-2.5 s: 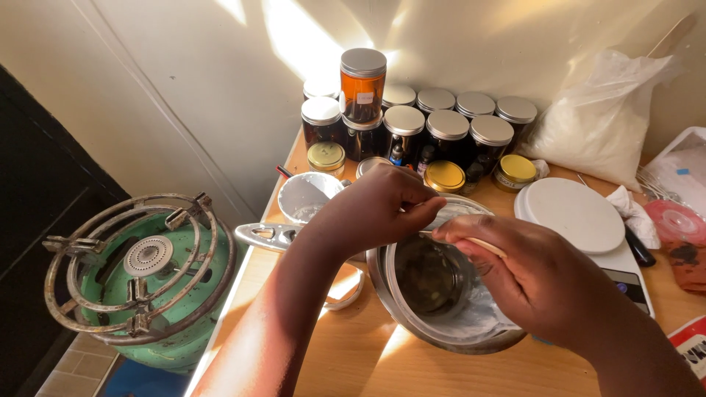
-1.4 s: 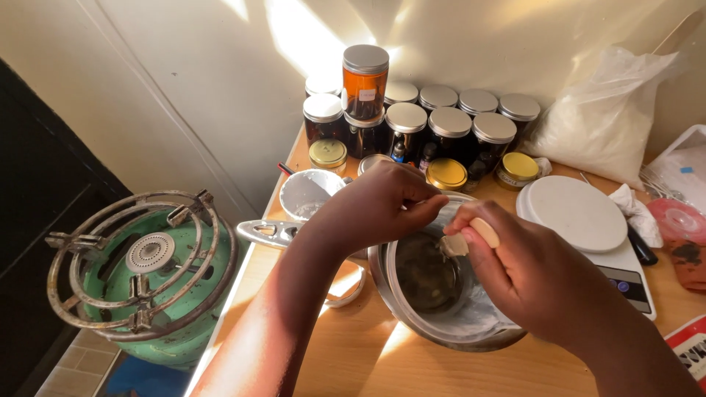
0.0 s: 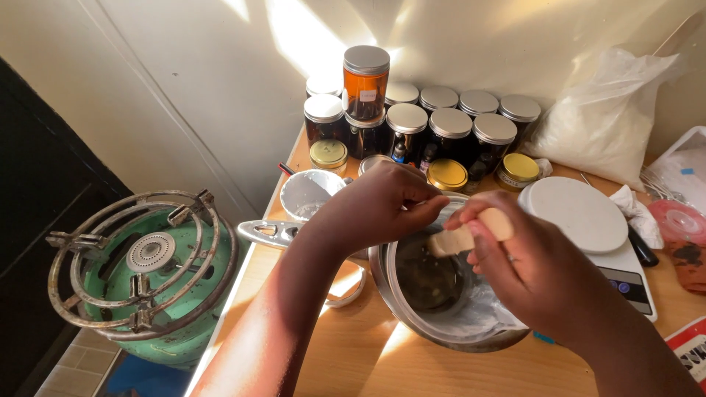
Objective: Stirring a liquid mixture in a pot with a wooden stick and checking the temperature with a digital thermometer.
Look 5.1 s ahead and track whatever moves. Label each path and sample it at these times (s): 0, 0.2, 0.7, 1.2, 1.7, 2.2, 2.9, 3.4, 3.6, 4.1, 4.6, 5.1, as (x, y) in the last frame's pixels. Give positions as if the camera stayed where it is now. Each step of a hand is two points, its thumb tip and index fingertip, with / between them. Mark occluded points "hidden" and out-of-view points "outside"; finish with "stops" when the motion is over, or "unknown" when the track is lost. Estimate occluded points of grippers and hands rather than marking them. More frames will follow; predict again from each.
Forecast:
flat wooden stirring stick: (468, 234) (469, 235) (462, 245) (460, 262) (471, 234) (460, 256) (456, 265) (457, 270) (461, 264) (468, 260) (467, 260) (463, 268)
right hand: (476, 231)/(457, 225) (481, 232)/(466, 226) (469, 243)/(454, 239) (461, 253)/(446, 262) (477, 234)/(460, 232) (463, 253)/(440, 254) (456, 269)/(432, 264) (458, 272)/(432, 271) (459, 269)/(438, 266) (469, 259)/(450, 260) (471, 258)/(449, 259) (464, 268)/(445, 271)

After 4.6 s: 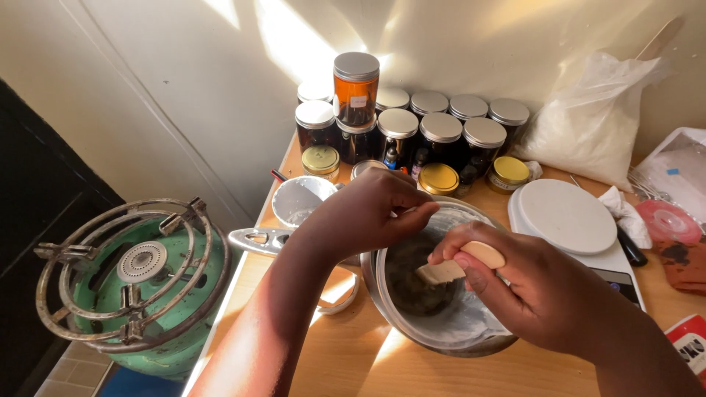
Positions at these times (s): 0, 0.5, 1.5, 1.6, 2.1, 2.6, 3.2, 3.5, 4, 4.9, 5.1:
flat wooden stirring stick: (459, 264) (456, 271) (450, 263) (454, 269) (468, 245) (458, 269) (447, 268) (453, 253) (459, 261) (447, 252) (468, 243)
right hand: (463, 262)/(441, 263) (457, 272)/(438, 275) (451, 263)/(427, 261) (449, 266)/(435, 268) (472, 247)/(452, 238) (455, 268)/(436, 267) (445, 271)/(423, 267) (456, 251)/(434, 244) (459, 257)/(442, 264) (451, 249)/(431, 247) (471, 233)/(455, 240)

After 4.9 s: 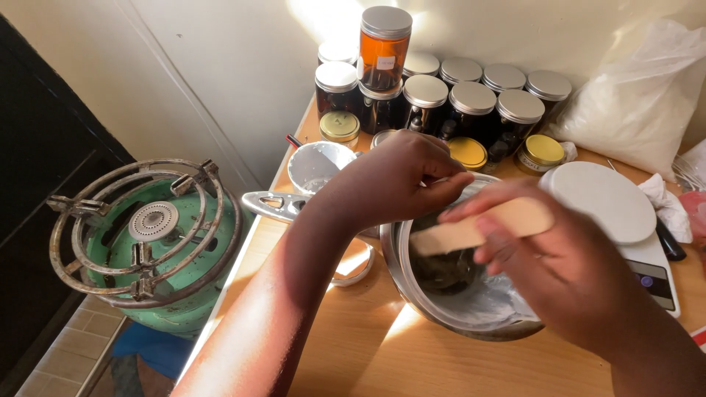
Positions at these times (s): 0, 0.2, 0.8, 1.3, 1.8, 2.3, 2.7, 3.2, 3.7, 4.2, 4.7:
flat wooden stirring stick: (480, 228) (503, 220) (484, 237) (510, 211) (479, 245) (510, 217) (505, 214) (474, 249) (507, 216) (477, 248) (501, 216)
right hand: (486, 225)/(462, 221) (508, 209)/(488, 216) (484, 233)/(463, 241) (522, 201)/(497, 202) (474, 239)/(457, 250) (514, 204)/(490, 207) (518, 201)/(503, 199) (470, 243)/(456, 254) (510, 209)/(491, 207) (474, 243)/(456, 250) (515, 206)/(494, 203)

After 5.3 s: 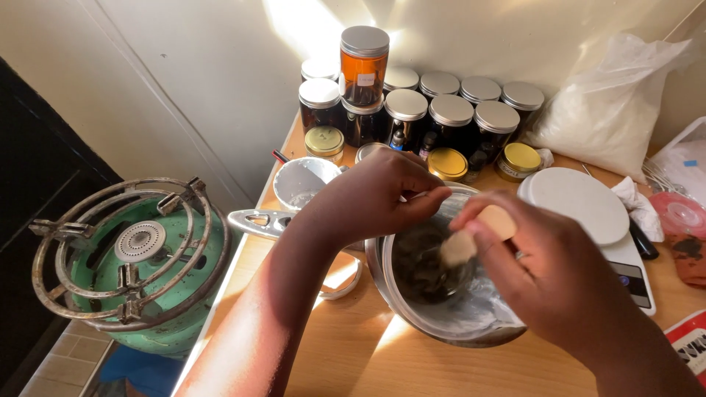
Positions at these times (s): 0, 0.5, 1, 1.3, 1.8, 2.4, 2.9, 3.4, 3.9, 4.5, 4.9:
flat wooden stirring stick: (477, 236) (463, 232) (472, 238) (466, 248) (564, 223) (459, 232) (474, 237) (504, 221) (518, 204) (561, 206) (565, 277)
translucent plastic measuring jug: (451, 267) (451, 267) (451, 267) (451, 267) (451, 267) (451, 267) (452, 267) (459, 236) (458, 231) (456, 233) (454, 238)
left hand: (450, 195)/(414, 213) (449, 193)/(406, 211) (448, 195)/(407, 211) (451, 194)/(411, 212) (453, 194)/(413, 212) (453, 198)/(422, 217) (454, 200)/(423, 215) (436, 173)/(395, 190) (430, 173)/(392, 192) (422, 175)/(384, 194) (423, 177)/(387, 199)
right hand: (478, 234)/(460, 230) (472, 227)/(452, 221) (476, 237)/(455, 234) (464, 246)/(449, 245) (604, 205)/(595, 205) (469, 226)/(463, 218) (487, 233)/(472, 230) (513, 206)/(494, 216) (537, 182)/(528, 176) (572, 183)/(553, 181) (600, 285)/(566, 272)

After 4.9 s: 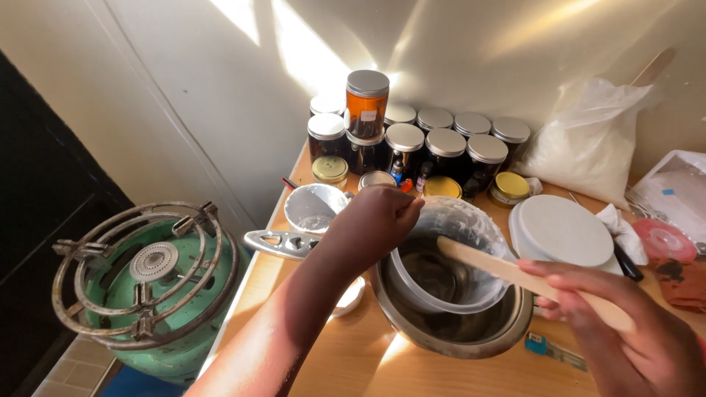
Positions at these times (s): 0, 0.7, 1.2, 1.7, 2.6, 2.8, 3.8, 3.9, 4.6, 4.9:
flat wooden stirring stick: (534, 282) (525, 306) (533, 302) (516, 143) (318, 205) (320, 204) (320, 204) (320, 204) (320, 204) (317, 199)
left hand: (420, 201)/(388, 221) (423, 200)/(393, 223) (425, 203)/(392, 226) (428, 205)/(403, 231) (416, 203)/(402, 230) (417, 201)/(405, 234) (424, 207)/(397, 232) stops
right hand: (571, 294)/(543, 283) (597, 338)/(570, 316) (601, 349)/(572, 324) (600, 165)/(581, 147) (381, 172)/(381, 173) (426, 125)/(422, 133) (429, 226)/(427, 233) (432, 233)/(434, 238) (388, 186)/(384, 194) (386, 199)/(384, 190)

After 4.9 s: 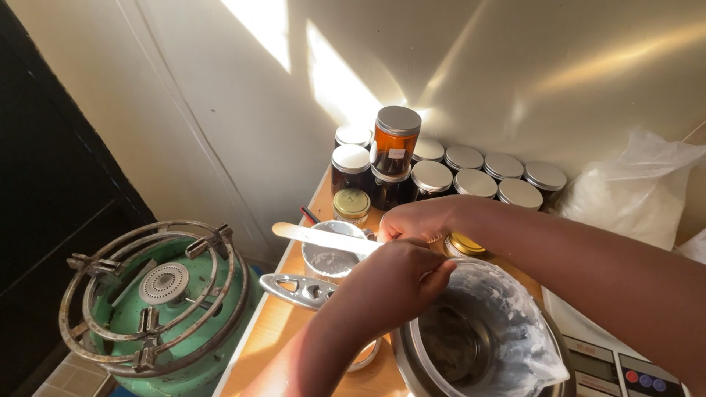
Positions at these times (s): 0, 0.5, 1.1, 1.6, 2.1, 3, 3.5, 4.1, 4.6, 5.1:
translucent plastic measuring jug: (481, 332) (479, 333) (479, 333) (481, 329) (469, 343) stops
black digital probe thermometer: (678, 343) (678, 343) (678, 343) (678, 343) (678, 343) (678, 343) (677, 313) (689, 206) (609, 270) (595, 268)
left hand: (452, 265)/(422, 291) (450, 265)/(419, 292) (448, 266)/(420, 288) (444, 259)/(401, 284) (281, 252)/(229, 244) (273, 256)/(277, 292) (242, 273)/(225, 280) (397, 265)/(402, 244) (372, 304)/(391, 274) (380, 303)/(401, 285)
right hand: (410, 245)/(409, 236) (421, 246)/(414, 241) (438, 251)/(439, 258) (580, 274)/(550, 265) (588, 316)/(553, 296) (675, 308)/(664, 299) (682, 325)/(689, 315) outside (658, 231)/(670, 250) (630, 251)/(626, 245)

